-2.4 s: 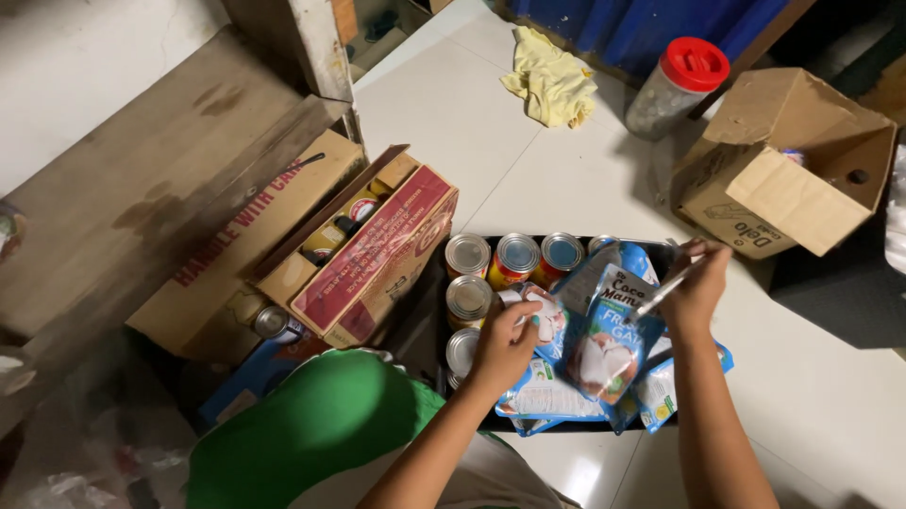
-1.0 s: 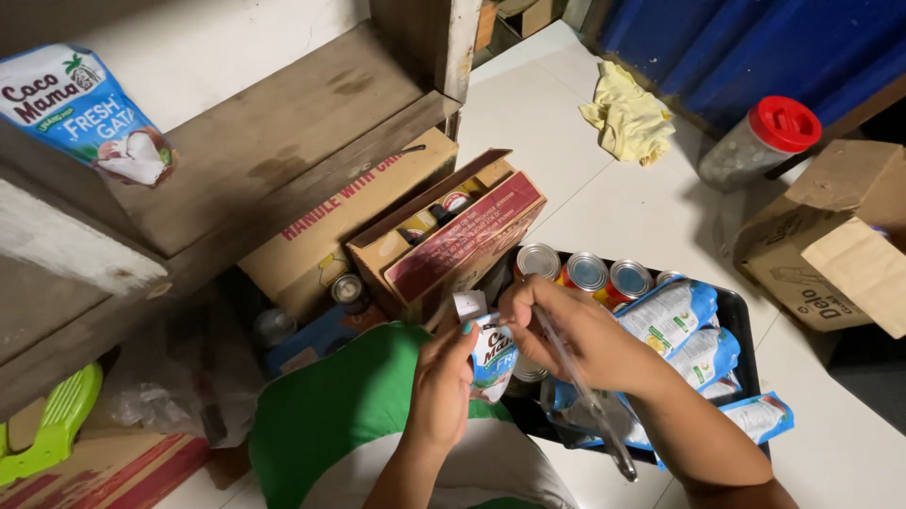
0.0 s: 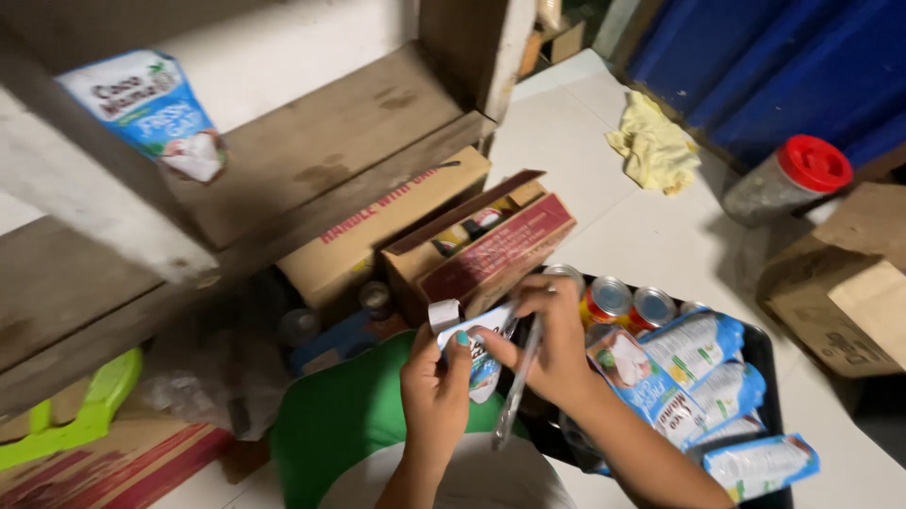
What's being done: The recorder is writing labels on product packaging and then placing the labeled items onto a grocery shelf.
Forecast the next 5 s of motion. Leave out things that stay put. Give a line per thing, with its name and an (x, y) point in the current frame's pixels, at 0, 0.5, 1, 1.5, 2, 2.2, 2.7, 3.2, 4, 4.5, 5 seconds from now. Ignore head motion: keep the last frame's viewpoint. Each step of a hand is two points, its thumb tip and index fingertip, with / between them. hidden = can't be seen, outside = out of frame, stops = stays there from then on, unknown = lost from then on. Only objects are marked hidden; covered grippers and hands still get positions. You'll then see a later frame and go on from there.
clear ballpoint pen: (517, 382) (492, 353) (405, 252) (321, 194) (278, 180) (274, 176) (274, 175) (274, 174) (274, 169) (282, 171) (296, 179)
roll of white price labels: (444, 314) (338, 286) (191, 259) (236, 216) (214, 199) (211, 201) (211, 201) (207, 202) (204, 201) (215, 201) (255, 244)
blue Coco Mama pouch: (478, 353) (383, 326) (316, 203) (222, 145) (182, 138) (177, 138) (177, 139) (173, 139) (168, 135) (181, 138) (198, 145)
left hand: (461, 339)/(473, 330) (361, 312)/(373, 298) (257, 269)/(240, 230) (296, 231)/(246, 182) (244, 201)/(208, 181) (242, 212)/(205, 183) (245, 205)/(227, 193) (244, 208)/(219, 188) (218, 189)/(210, 190) (261, 218)/(226, 184) (289, 262)/(278, 211)
right hand: (481, 335)/(518, 314) (431, 331)/(423, 298) (339, 232)/(334, 207) (261, 171)/(250, 154) (223, 166)/(211, 150) (220, 169)/(208, 152) (218, 170)/(210, 151) (227, 171)/(213, 150) (222, 170)/(215, 149) (233, 172)/(227, 151) (245, 167)/(242, 147)

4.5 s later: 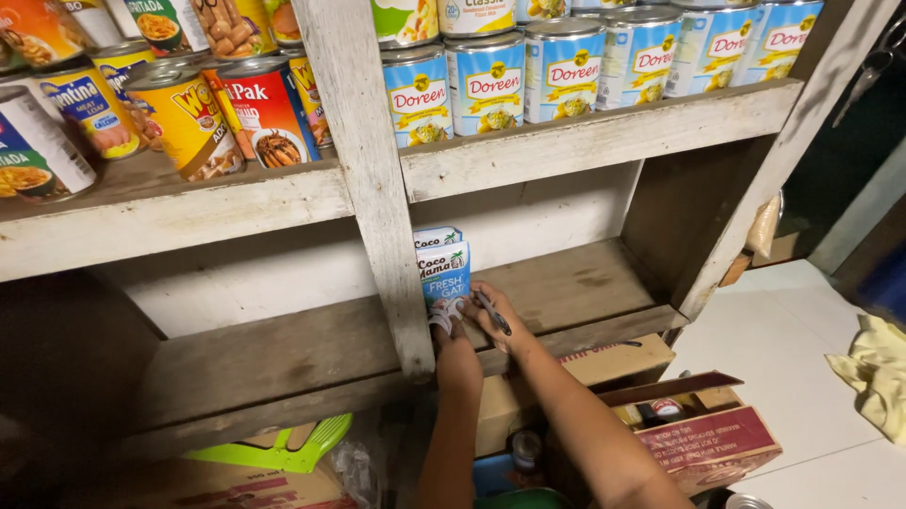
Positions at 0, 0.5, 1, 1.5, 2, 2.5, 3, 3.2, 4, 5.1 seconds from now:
clear ballpoint pen: (493, 312) (501, 321) (631, 457) outside outside outside outside outside outside outside
roll of white price labels: (440, 322) (466, 366) (513, 442) outside outside outside outside outside stops
blue Coco Mama pouch: (444, 279) (452, 285) (450, 297) stops
left hand: (466, 344)/(451, 312) (485, 389)/(490, 345) (523, 471)/(486, 409) outside outside outside outside outside stops
right hand: (460, 306)/(460, 289) (469, 304)/(471, 289) (553, 396)/(541, 412) outside outside outside outside outside outside outside

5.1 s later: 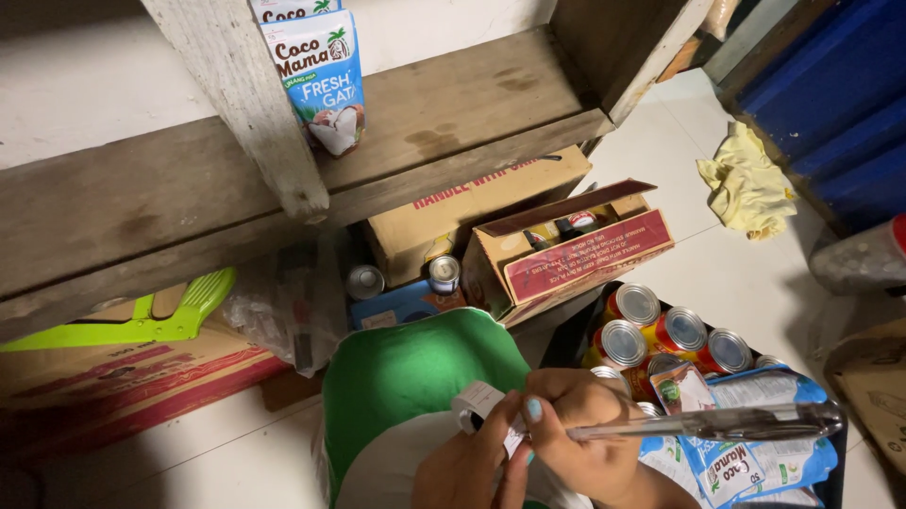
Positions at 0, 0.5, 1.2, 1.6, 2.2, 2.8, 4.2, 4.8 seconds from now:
clear ballpoint pen: (685, 424) (683, 421) (717, 452) (701, 442) (690, 433) (690, 447) (682, 414) (654, 339)
roll of white price labels: (484, 410) (484, 410) (496, 410) (494, 408) (493, 406) (491, 406) (491, 395) (488, 376)
left hand: (524, 453)/(512, 396) (524, 453)/(513, 397) (524, 459)/(503, 395) (524, 456)/(499, 389) (522, 455)/(496, 388) (521, 455)/(495, 388) (520, 437)/(495, 372) (511, 413)/(491, 355)
right hand: (530, 404)/(555, 419) (534, 401)/(557, 419) (574, 435)/(590, 448) (549, 413)/(573, 432) (540, 405)/(561, 430) (534, 407)/(556, 423) (534, 389)/(554, 408) (552, 355)/(570, 369)

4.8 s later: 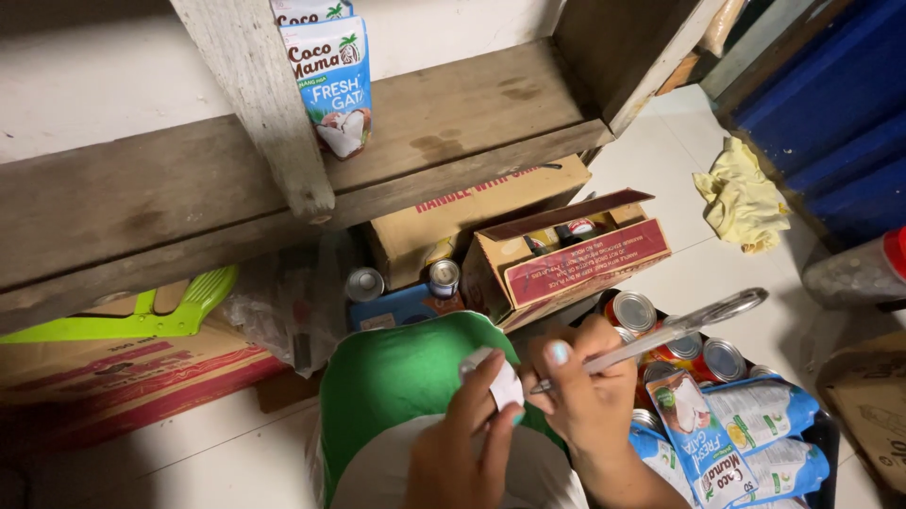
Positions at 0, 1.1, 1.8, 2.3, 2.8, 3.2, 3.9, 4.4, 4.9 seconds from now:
clear ballpoint pen: (651, 341) (666, 365) (660, 368) (657, 369) (655, 369) (652, 368) (657, 353) (670, 381) (659, 377)
roll of white price labels: (490, 376) (480, 356) (480, 359) (479, 363) (478, 364) (476, 364) (484, 355) (477, 350) (475, 349)
left hand: (511, 412)/(493, 355) (514, 400)/(495, 361) (512, 404)/(495, 364) (513, 406)/(496, 367) (512, 408)/(495, 369) (510, 408)/(495, 368) (496, 399)/(478, 341) (503, 391)/(493, 355) (503, 392)/(491, 350)
right hand: (553, 355)/(570, 369) (532, 350)/(557, 375) (523, 354)/(542, 376) (525, 353)/(544, 375) (523, 358)/(545, 379) (521, 357)/(543, 378) (549, 359)/(559, 354) (532, 351)/(549, 368) (523, 348)/(536, 363)

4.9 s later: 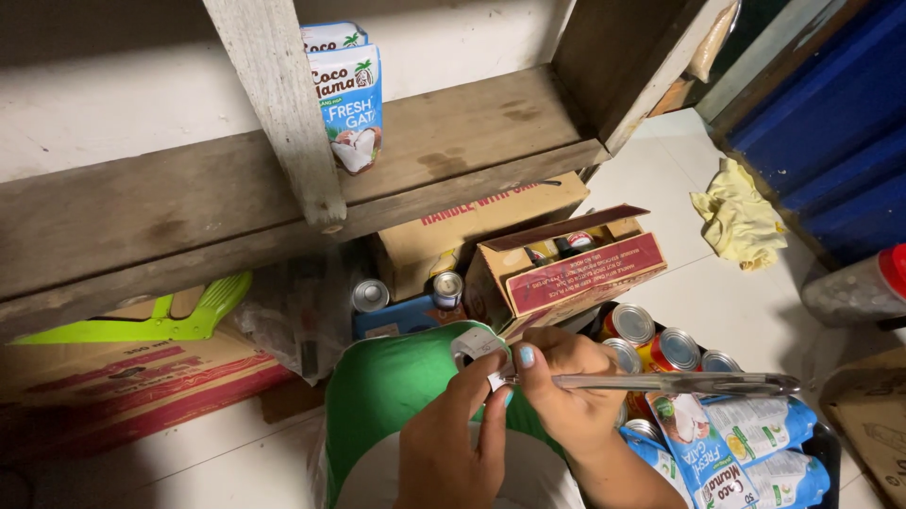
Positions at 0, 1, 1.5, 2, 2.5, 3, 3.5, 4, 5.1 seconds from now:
clear ballpoint pen: (655, 382) (646, 381) (648, 380) (649, 375) (648, 379) (646, 376) (648, 370) (651, 371) (637, 333)
right hand: (526, 354)/(538, 368) (520, 355)/(533, 371) (521, 356)/(536, 372) (525, 355)/(540, 373) (522, 356)/(537, 372) (523, 354)/(535, 372) (527, 353)/(544, 373) (530, 357)/(546, 375) (549, 342)/(566, 361)

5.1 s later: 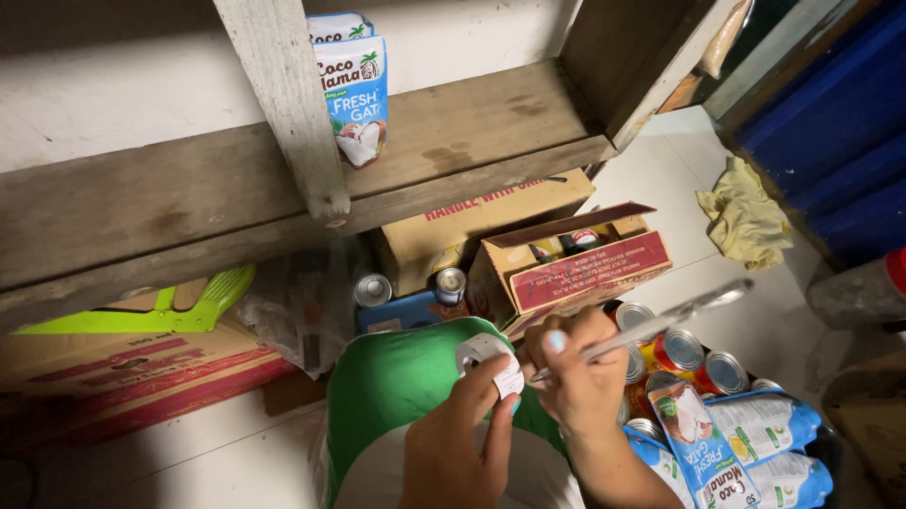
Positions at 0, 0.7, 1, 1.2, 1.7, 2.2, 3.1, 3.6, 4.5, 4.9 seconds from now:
clear ballpoint pen: (641, 332) (800, 483) (854, 469) (826, 452) (835, 478) (829, 466) (836, 490) (530, 416) hidden hidden
roll of white price labels: (487, 362) (549, 355) (640, 375) (694, 419) (700, 463) (750, 450) (662, 397) (565, 436) (394, 505) (461, 504)
blue Coco Mama pouch: (704, 448) (704, 448) (704, 448) (704, 448) (716, 454) (699, 421) (740, 461) (368, 439) (381, 439) (381, 439)
blue Coco Mama pouch: (762, 424) (762, 424) (762, 424) (770, 416) (773, 417) (781, 390) (744, 389) (447, 413) (429, 405) (429, 405)
blue Coco Mama pouch: (788, 479) (788, 479) (788, 479) (788, 479) (788, 479) (797, 445) (765, 442) (503, 442) (471, 430) (471, 430)
left hand: (513, 402)/(496, 358) (551, 397)/(574, 372) (643, 426)/(677, 400) outside/(724, 454) (703, 503)/(697, 490) (740, 489)/(733, 479) (656, 440)/(659, 433) (379, 478)/(359, 473) outside/(390, 494) outside/(445, 485)
right hand: (552, 341)/(569, 359) (738, 381)/(711, 380) (836, 427)/(846, 451) (810, 427)/(819, 437) (802, 422)/(804, 440) (816, 397)/(844, 436) (787, 397)/(806, 417) (464, 379)/(469, 370) outside/(492, 497) outside/(509, 506)

